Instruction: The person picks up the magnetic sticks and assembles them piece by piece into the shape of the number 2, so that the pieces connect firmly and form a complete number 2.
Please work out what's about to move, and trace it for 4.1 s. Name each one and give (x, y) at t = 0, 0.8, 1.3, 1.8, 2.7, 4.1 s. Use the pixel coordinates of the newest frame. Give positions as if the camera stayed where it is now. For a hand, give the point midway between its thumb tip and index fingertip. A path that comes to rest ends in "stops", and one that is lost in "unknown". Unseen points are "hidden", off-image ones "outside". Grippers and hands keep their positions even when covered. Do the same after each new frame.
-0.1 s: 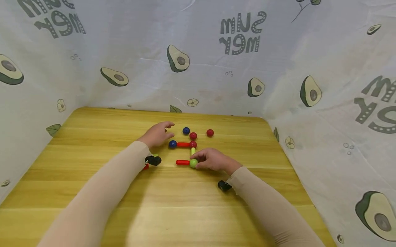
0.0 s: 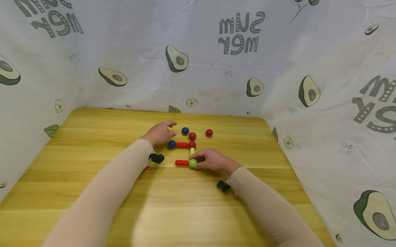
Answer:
blue magnetic ball: (185, 131) (186, 131) (184, 129) (168, 139) (161, 159) (170, 162)
left hand: (183, 129) (194, 130) (192, 130) (176, 140) (169, 160) (179, 164)

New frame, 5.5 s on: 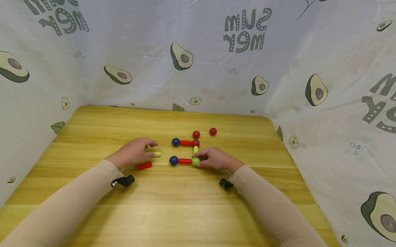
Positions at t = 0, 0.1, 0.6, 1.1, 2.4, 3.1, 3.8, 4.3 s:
magnetic stick and ball assembly: (196, 150) (196, 150) (196, 150) (196, 150) (196, 150) (191, 147) (189, 144) (185, 139)
blue magnetic ball: (174, 161) (174, 161) (174, 161) (174, 161) (174, 161) (170, 158) (168, 155) (168, 154)
yellow-green magnetic stick: (155, 154) (155, 154) (154, 154) (154, 155) (153, 153) (150, 151) (150, 156) (154, 164)
left hand: (163, 152) (160, 153) (160, 157) (160, 156) (158, 156) (155, 154) (156, 160) (160, 168)
right hand: (201, 163) (202, 163) (202, 163) (201, 163) (201, 163) (198, 159) (195, 154) (182, 150)

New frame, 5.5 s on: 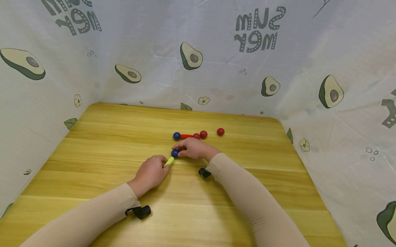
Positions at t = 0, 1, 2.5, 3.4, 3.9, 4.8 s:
magnetic stick and ball assembly: (192, 137) (192, 137) (193, 137) (197, 146) stops
right hand: (182, 153) (181, 153) (181, 153) (204, 150) (203, 155) (205, 150)

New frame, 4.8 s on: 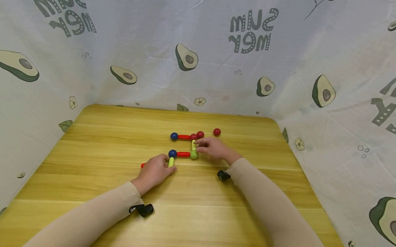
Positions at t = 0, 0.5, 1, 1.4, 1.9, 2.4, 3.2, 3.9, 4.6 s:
red magnetic ball: (200, 135) (201, 135) (203, 139) (209, 153) (186, 169) (175, 170) (173, 168) stops
right hand: (202, 150) (207, 135) (209, 139) (215, 154) (193, 172) (182, 174) (182, 173) (201, 149) (201, 151)

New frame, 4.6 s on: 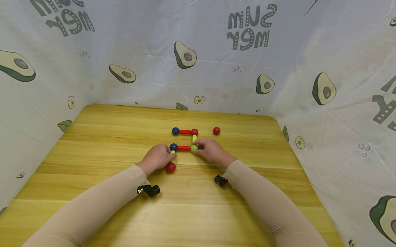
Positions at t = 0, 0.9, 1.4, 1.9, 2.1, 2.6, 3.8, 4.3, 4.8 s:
red magnetic stick: hidden (147, 165) (147, 163) (153, 157) (165, 157) (183, 163) (183, 167) stops
left hand: (179, 159) (173, 154) (155, 166) (160, 160) (171, 160) (191, 167) (190, 171) stops

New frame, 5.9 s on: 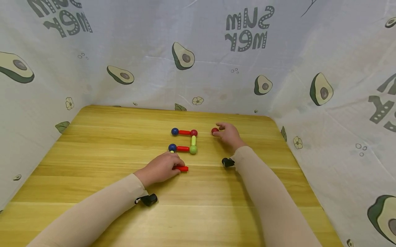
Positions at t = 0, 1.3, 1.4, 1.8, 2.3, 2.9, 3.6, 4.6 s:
blue magnetic ball: (173, 148) (173, 148) (173, 148) (173, 148) (173, 148) (174, 143) (174, 141) (175, 140)
red magnetic stick: (182, 169) (182, 168) (182, 168) (182, 169) (183, 167) (185, 163) (185, 160) (186, 159)
red magnetic ball: (215, 132) (214, 133) (214, 133) (214, 136) (212, 146) (208, 154) (200, 158) (197, 159)
left hand: (189, 171) (189, 171) (189, 171) (189, 171) (190, 170) (191, 165) (192, 161) (193, 161)
right hand: (222, 129) (222, 133) (222, 133) (222, 136) (220, 146) (214, 156) (206, 160) (203, 161)

